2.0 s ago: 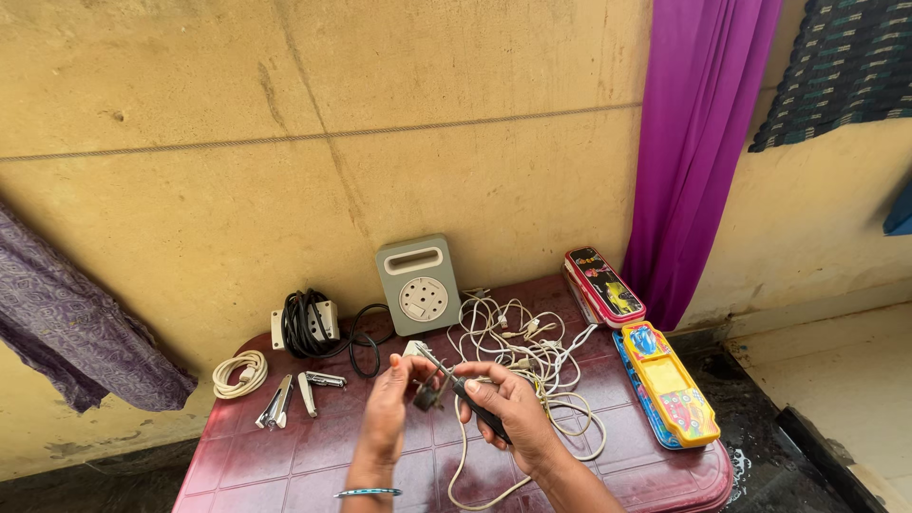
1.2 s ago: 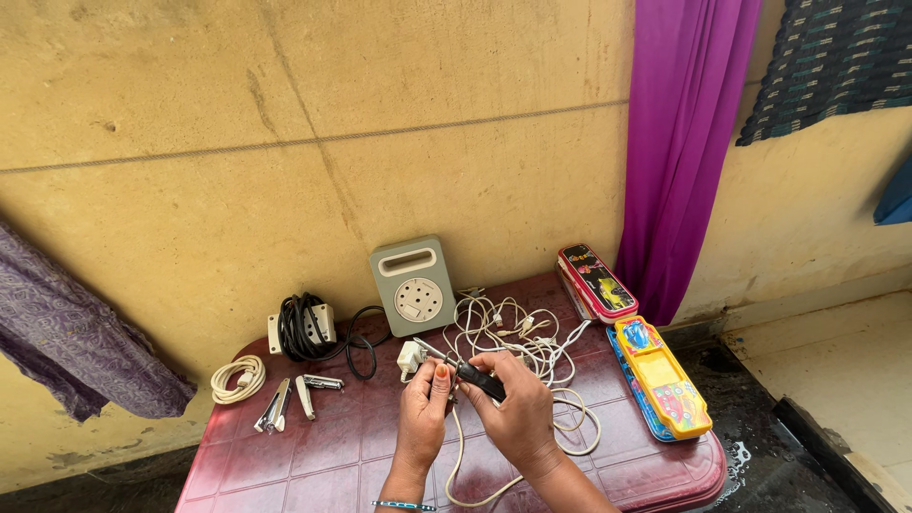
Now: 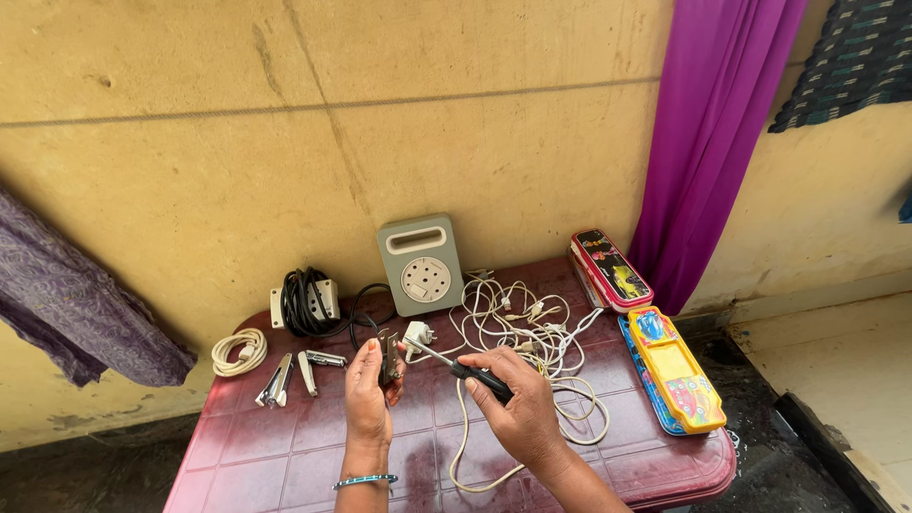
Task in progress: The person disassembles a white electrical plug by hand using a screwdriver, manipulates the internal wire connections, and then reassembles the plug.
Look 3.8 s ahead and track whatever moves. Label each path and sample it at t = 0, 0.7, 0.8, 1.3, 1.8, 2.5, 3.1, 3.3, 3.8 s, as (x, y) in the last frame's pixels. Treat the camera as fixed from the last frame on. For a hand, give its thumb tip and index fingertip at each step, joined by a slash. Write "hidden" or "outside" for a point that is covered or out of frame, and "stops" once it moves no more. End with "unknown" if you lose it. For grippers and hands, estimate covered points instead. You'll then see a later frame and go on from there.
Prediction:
black-handled screwdriver: (460, 369) (454, 383) (453, 383) (458, 394) (455, 372) (465, 372) (463, 372) (452, 367) (420, 358)
small metal electrical part: (388, 359) (393, 359) (393, 359) (397, 365) (396, 361) (428, 377) (441, 381) (425, 380) (399, 373)
left hand: (372, 342)/(400, 348) (377, 340)/(406, 346) (378, 340)/(406, 346) (393, 339)/(415, 348) (380, 343)/(409, 352) (419, 350)/(437, 366) (439, 354)/(461, 359) (410, 367)/(431, 355) (405, 389)/(403, 361)
right hand: (468, 383)/(463, 362) (461, 395)/(458, 374) (462, 395)/(456, 373) (468, 385)/(461, 391) (461, 378)/(457, 374) (462, 383)/(470, 366) (479, 365)/(466, 364) (470, 363)/(455, 360) (421, 373)/(427, 353)

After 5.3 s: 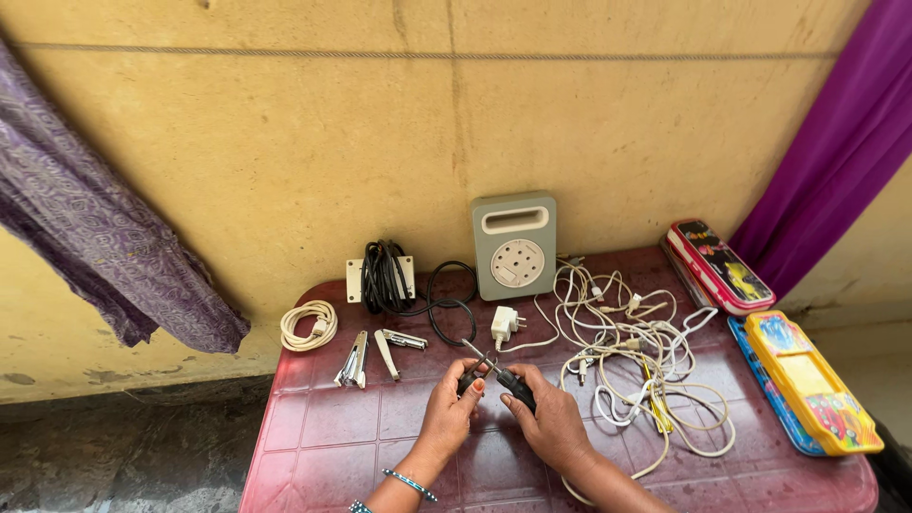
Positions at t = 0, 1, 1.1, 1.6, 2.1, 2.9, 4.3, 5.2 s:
black-handled screwdriver: (502, 376) (498, 390) (496, 392) (493, 398) (494, 398) (494, 404) (486, 415) (493, 410)
small metal electrical part: (472, 376) (443, 353) (441, 352) (432, 352) (436, 356) (444, 369) (433, 372) (445, 375)
left hand: (486, 379)/(486, 371) (440, 349)/(454, 345) (440, 347)/(450, 347) (421, 346)/(444, 342) (442, 350)/(452, 347) (460, 361)/(463, 364) (419, 343)/(445, 375) (434, 347)/(456, 379)
right hand: (504, 397)/(513, 373) (500, 405)/(498, 378) (499, 406)/(497, 379) (496, 413)/(493, 384) (498, 413)/(494, 386) (503, 408)/(487, 399) (491, 434)/(480, 401) (496, 425)/(487, 403)

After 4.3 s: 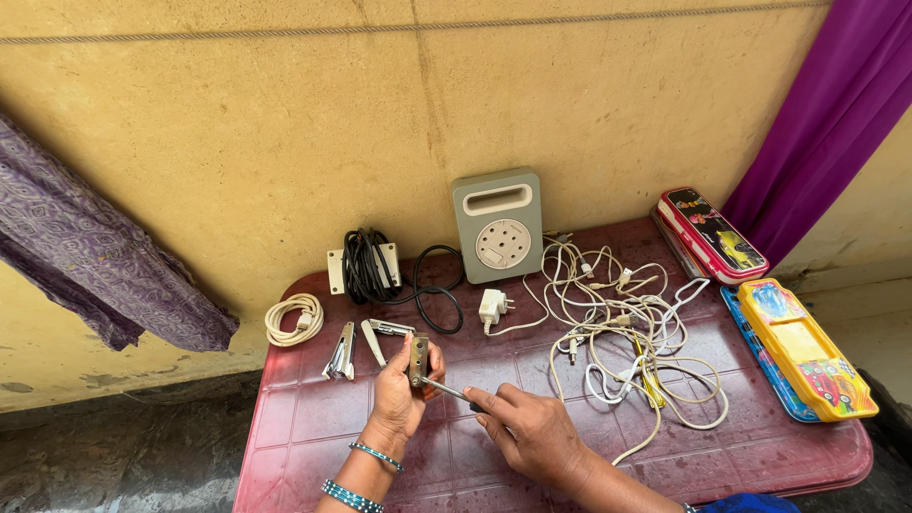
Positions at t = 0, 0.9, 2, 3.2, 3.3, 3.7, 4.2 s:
black-handled screwdriver: (473, 403) (481, 398) (484, 400) (494, 389) (494, 390) (492, 374) (498, 359)
small metal electrical part: (419, 362) (433, 364) (440, 367) (453, 373) (454, 373) (468, 371) (473, 370)
left hand: (403, 333)/(431, 364) (420, 336)/(445, 368) (431, 344)/(439, 369) (442, 348)/(458, 383) (443, 349)/(460, 383) (475, 363)/(484, 369) (481, 368)/(489, 353)
right hand: (479, 422)/(466, 389) (485, 413)/(476, 391) (489, 414)/(478, 384) (493, 401)/(490, 378) (495, 403)/(491, 379) (503, 378)/(491, 365) (506, 370)/(501, 356)

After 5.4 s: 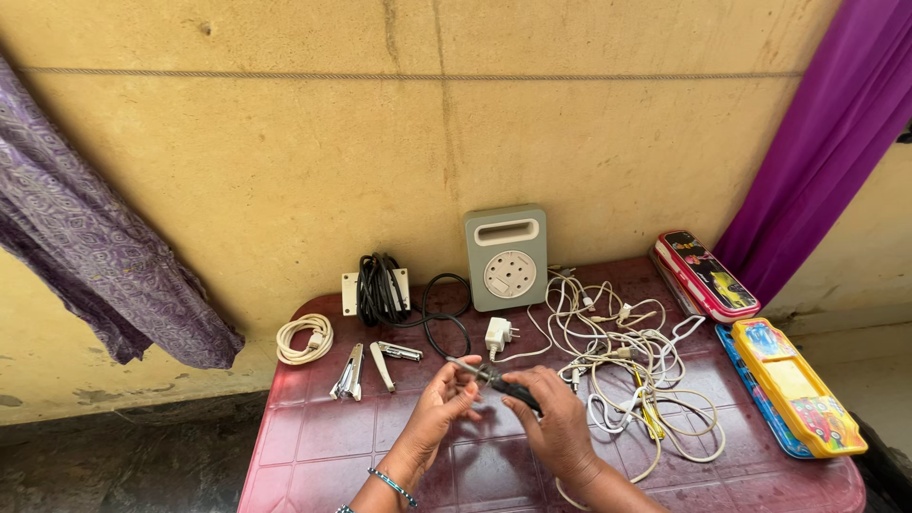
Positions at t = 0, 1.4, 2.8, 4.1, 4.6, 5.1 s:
black-handled screwdriver: (494, 382) (492, 398) (518, 389) (492, 415) (490, 418) (489, 422)
small metal electrical part: (480, 375) (430, 362) (492, 413) (450, 396) stops
left hand: (476, 385)/(478, 364) (412, 352)/(435, 354) (472, 386)/(520, 404) (425, 372)/(454, 374) (430, 374)/(452, 374) (445, 380)/(457, 383)
right hand: (502, 399)/(507, 377) (497, 413)/(494, 387) (502, 401)/(501, 403) (496, 432)/(488, 403) (494, 433)/(487, 406) (492, 430)/(481, 411)

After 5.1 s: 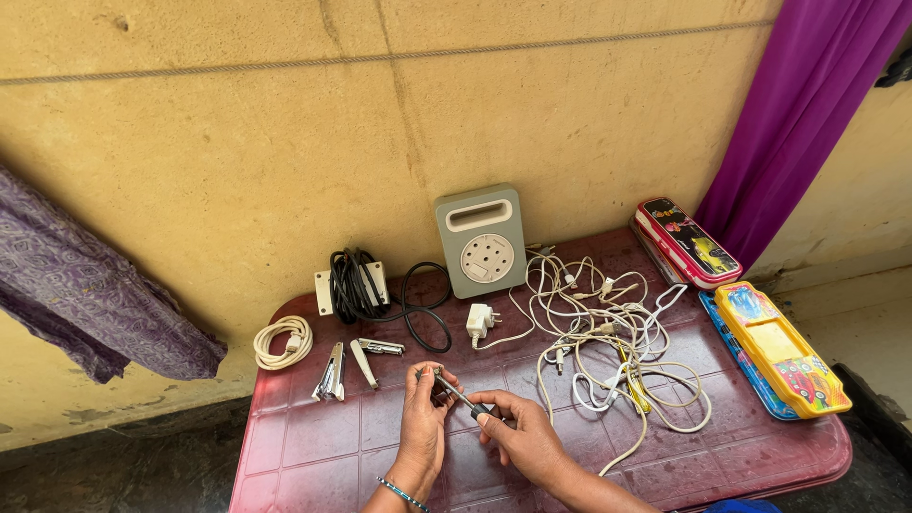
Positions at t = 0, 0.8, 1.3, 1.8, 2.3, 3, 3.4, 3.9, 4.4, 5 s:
black-handled screwdriver: (476, 409) (485, 385) (473, 406) (473, 409) (475, 393) (474, 415) (470, 424) (471, 426) (470, 429) (472, 416)
small metal electrical part: (436, 386) (425, 385) (427, 389) (428, 388) (417, 384) (422, 387) (419, 386) (433, 391) (434, 394) (442, 386)
left hand: (428, 370)/(442, 373) (395, 356)/(436, 366) (400, 358)/(439, 375) (401, 356)/(435, 378) (390, 353)/(428, 374) (401, 351)/(430, 377) (399, 351)/(426, 373) (416, 358)/(449, 373) (409, 354)/(446, 366) (397, 355)/(455, 360)
right hand: (479, 417)/(468, 399) (487, 398)/(482, 374) (475, 419)/(467, 393) (477, 424)/(467, 398) (487, 402)/(470, 388) (478, 427)/(467, 403) (476, 440)/(462, 416) (476, 441)/(468, 421) (475, 445)/(465, 423) (479, 419)/(464, 405)

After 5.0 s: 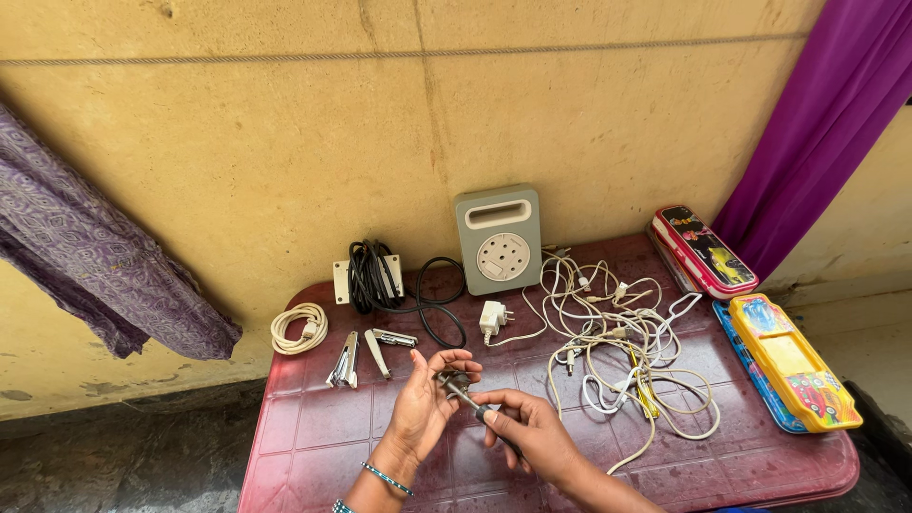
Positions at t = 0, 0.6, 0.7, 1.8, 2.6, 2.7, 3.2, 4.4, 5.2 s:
black-handled screwdriver: (482, 412) (497, 394) (496, 393) (495, 391) (491, 394) (493, 407) (515, 371) (522, 388) (522, 388)
small metal electrical part: (453, 380) (459, 368) (458, 368) (461, 379) (448, 362) (391, 344) (423, 363) (303, 374) (355, 382)
left hand: (411, 348)/(467, 356) (466, 376)/(467, 356) (468, 375)/(467, 353) (469, 391)/(462, 371) (449, 370)/(453, 363) (402, 346)/(408, 345) (413, 351)/(429, 344) (328, 367)/(322, 370) (347, 396)/(352, 376)
right hand: (489, 415)/(474, 401) (502, 395)/(490, 387) (499, 400)/(490, 386) (498, 406)/(493, 382) (503, 391)/(496, 413) (505, 409)/(498, 422) (518, 381)/(526, 364) (425, 393)/(427, 349) (380, 377)/(398, 334)

